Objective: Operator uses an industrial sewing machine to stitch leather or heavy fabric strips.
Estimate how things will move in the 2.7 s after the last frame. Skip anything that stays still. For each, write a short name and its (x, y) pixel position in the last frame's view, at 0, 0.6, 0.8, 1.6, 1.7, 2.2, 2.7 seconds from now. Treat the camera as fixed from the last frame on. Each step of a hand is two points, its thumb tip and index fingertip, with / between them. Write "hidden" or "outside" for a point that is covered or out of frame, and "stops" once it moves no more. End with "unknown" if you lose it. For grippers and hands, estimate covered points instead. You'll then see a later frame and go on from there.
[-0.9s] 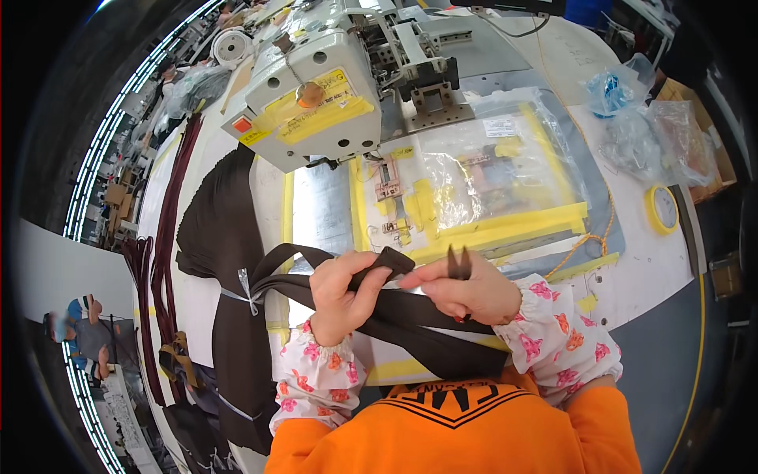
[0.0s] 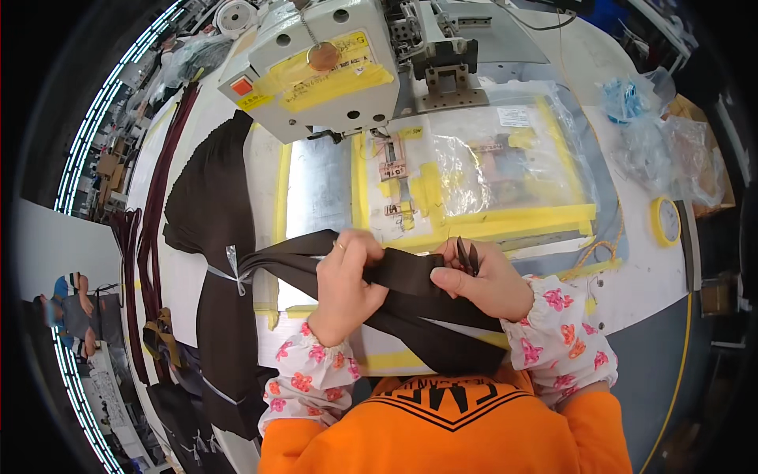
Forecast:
dark brown webbing strap: (403, 273) (426, 278) stops
black thread snips: (468, 261) (460, 271) (451, 272) stops
left hand: (387, 269)/(384, 259) (425, 277)/(429, 282) (423, 277)/(432, 280) (427, 291)/(418, 291) (427, 291)/(418, 293) (428, 291)/(419, 292) (427, 288)/(426, 292)
right hand: (434, 272)/(439, 273) (453, 282)/(464, 263) (454, 288)/(459, 265) (462, 285)/(465, 271) (459, 286)/(466, 271) (470, 280)/(468, 269) (455, 287)/(464, 271)

